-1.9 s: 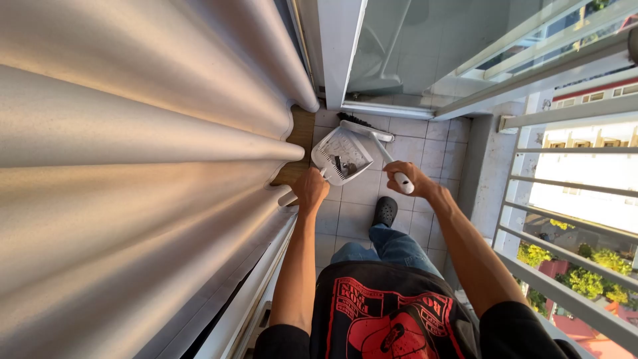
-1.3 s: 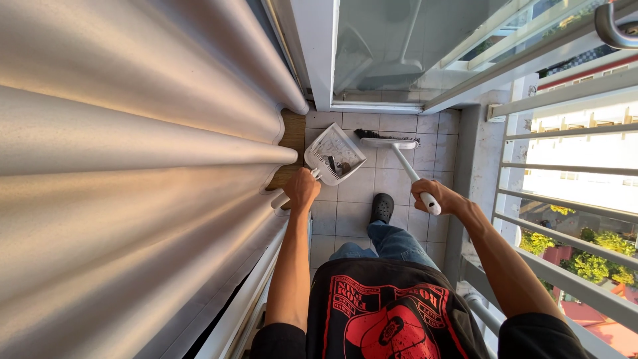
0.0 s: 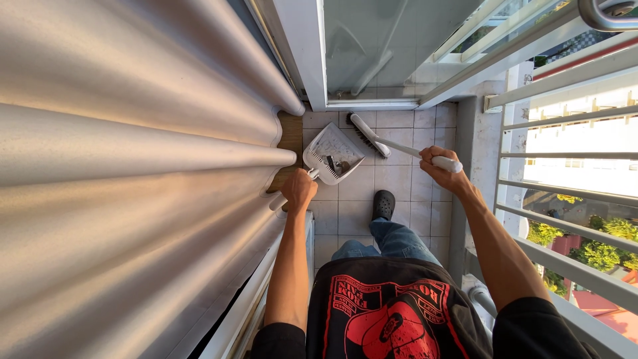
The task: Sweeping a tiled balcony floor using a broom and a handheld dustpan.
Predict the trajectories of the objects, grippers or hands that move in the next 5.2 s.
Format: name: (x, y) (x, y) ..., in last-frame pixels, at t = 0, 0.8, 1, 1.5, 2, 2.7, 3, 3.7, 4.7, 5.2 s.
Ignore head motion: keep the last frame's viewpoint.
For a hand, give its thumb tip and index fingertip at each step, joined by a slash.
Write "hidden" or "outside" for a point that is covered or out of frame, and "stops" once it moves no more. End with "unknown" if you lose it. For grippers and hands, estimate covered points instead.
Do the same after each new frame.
white long-handled broom: (398, 147) (433, 137) (437, 136) (408, 142) (367, 146) (413, 123) (396, 137) (401, 148) (378, 155) (418, 138)
white dustpan with upright handle: (330, 157) (323, 155) (322, 157) (322, 157) (314, 158) (318, 159) (321, 159) (318, 158) (314, 166) (317, 162)
left hand: (309, 181)/(306, 179) (296, 181)/(296, 180) stops
right hand: (419, 162)/(428, 165) (465, 126)/(458, 132) (453, 133)/(454, 140) (420, 145)/(421, 149) (403, 140)/(399, 138) (439, 121)/(438, 121) (410, 137)/(410, 138) (455, 136)/(451, 137) (424, 147)/(418, 147) (456, 130)/(453, 131)

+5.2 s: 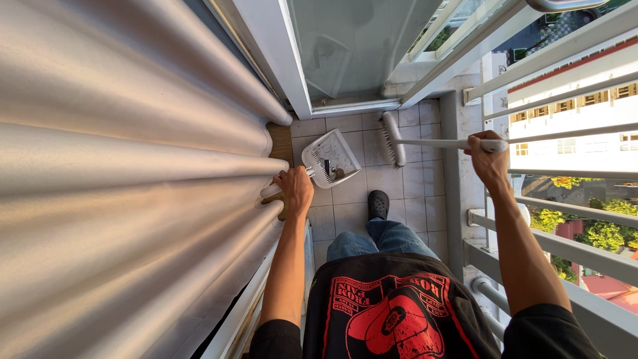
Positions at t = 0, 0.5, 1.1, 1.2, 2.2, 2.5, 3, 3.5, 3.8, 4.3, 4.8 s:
white long-handled broom: (432, 143) (404, 158) (394, 159) (416, 154) (381, 176) (398, 178) (457, 190) (519, 208) (543, 205) (536, 209) (502, 225)
white dustpan with upright handle: (328, 161) (329, 163) (325, 167) (330, 164) (334, 169) (346, 170) (387, 165) (425, 172) (435, 174) (438, 178) (444, 185)
left hand: (303, 175)/(304, 177) (304, 176)/(305, 178) (306, 180)/(307, 181) (308, 179)/(309, 179) (315, 177)/(316, 179) (322, 179)/(324, 180) (366, 171)/(366, 164) (391, 173)/(389, 168) (395, 173)/(394, 169) stops
right hand: (472, 136)/(470, 138) (421, 160)/(421, 161) (442, 154)/(438, 155) (473, 149)/(468, 150) (404, 182)/(400, 180) (420, 181)/(420, 181) (490, 207)/(483, 204) (566, 235)/(555, 229) (565, 226)/(559, 220) (526, 232)/(535, 234) (511, 253)/(519, 245)

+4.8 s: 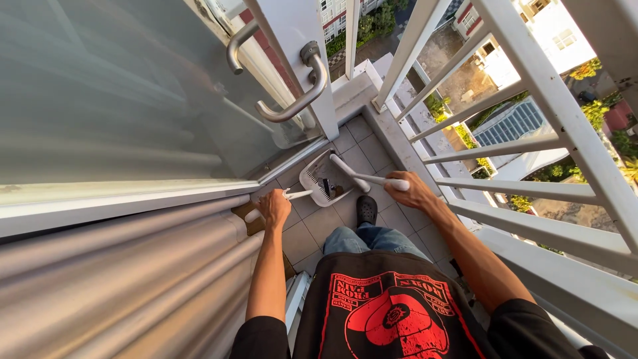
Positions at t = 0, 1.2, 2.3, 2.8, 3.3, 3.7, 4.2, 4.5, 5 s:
white long-handled broom: (369, 177) (359, 172) (362, 155) (392, 165) (426, 170) (401, 181) (461, 215) (502, 220) (503, 216)
white dustpan with upright handle: (325, 181) (316, 179) (319, 173) (324, 174) (355, 165) (359, 168) (383, 174) (398, 161) (408, 134)
left hand: (284, 199)/(283, 196) (283, 199)/(283, 194) (287, 192)/(289, 189) (297, 193)/(296, 190) (335, 184)/(330, 180) (345, 181)/(340, 178) (355, 170)/(355, 164) (373, 139)/(371, 135) (367, 116)/(367, 113)
right hand: (386, 189)/(388, 180) (379, 178)/(381, 173) (372, 179)/(374, 169) (433, 162)/(431, 160) (424, 189)/(432, 183) (418, 211)/(419, 201) (511, 241)/(506, 240) (533, 238)/(529, 239) (520, 235)/(517, 238)

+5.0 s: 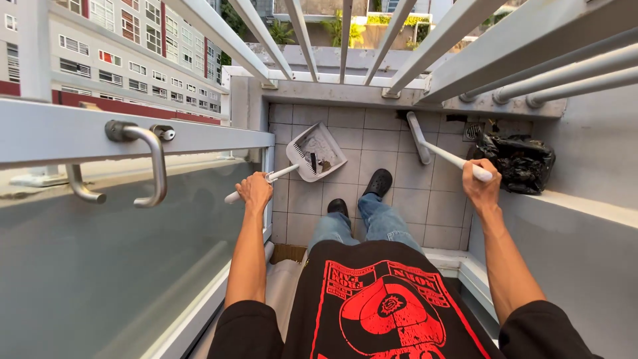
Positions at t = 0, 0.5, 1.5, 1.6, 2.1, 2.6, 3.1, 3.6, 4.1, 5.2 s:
white long-handled broom: (443, 154) (392, 172) (416, 213) (428, 218) (416, 220) (366, 215) (379, 218) (433, 242) (399, 234) (440, 231)
white dustpan with upright handle: (313, 156) (306, 167) (311, 180) (312, 182) (315, 183) (311, 186) (308, 184) (312, 188) (306, 186) (340, 186)
left hand: (267, 180)/(267, 176) (271, 184)/(272, 180) (271, 186)/(276, 179) (271, 186)/(277, 180) (277, 181)/(281, 178) (275, 179)/(280, 176) (274, 180)/(280, 177) (272, 185)/(276, 181) (272, 184)/(274, 180) (301, 185)/(305, 176)
right hand: (470, 160)/(472, 161) (402, 184)/(407, 185) (485, 241)/(468, 242) (490, 243)/(473, 246) (405, 242)/(412, 244) (376, 232)/(380, 231) (432, 244)/(428, 244) (458, 265)/(456, 267) (404, 244)/(407, 246) (484, 263)/(478, 263)

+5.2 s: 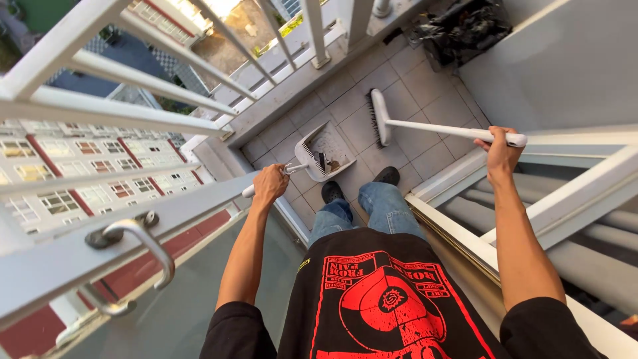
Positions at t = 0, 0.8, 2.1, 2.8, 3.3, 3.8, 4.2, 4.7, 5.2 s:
white long-handled broom: (434, 128) (497, 141) (513, 145) (466, 144) (450, 140) (509, 138) (483, 129) (441, 141) (476, 140)
white dustpan with upright handle: (321, 154) (385, 129) stops
left hand: (286, 175)/(286, 167) (354, 145)/(354, 143) (354, 137)/(357, 135) stops
right hand: (494, 126)/(491, 130) (490, 170)/(500, 171) (568, 154)/(567, 159) (473, 168)/(479, 164) (484, 150)/(483, 150) (571, 142)/(569, 148) (480, 159)/(489, 156) (464, 157)/(467, 155) (518, 151)/(517, 152)

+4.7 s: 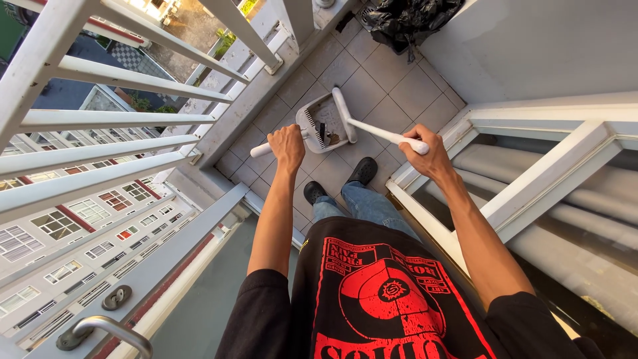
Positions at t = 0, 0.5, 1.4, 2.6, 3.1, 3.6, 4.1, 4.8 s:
white long-handled broom: (377, 131) (414, 122) (388, 137) (336, 149) (377, 136) (329, 150) (305, 166) (327, 160)
white dustpan with upright handle: (321, 126) (324, 124) (297, 152) (279, 162) (278, 164) (275, 163) (272, 165) (277, 162)
left hand: (293, 135)/(297, 135) (295, 137)/(300, 135) (277, 169)/(277, 167) (257, 176)/(260, 175) stops
right hand: (401, 144)/(405, 140) (455, 129)/(456, 128) (400, 151)/(410, 148) (371, 146)/(372, 143) (414, 123)/(417, 126) (341, 167)/(347, 159) (325, 174)/(328, 167) (347, 165)/(349, 163)

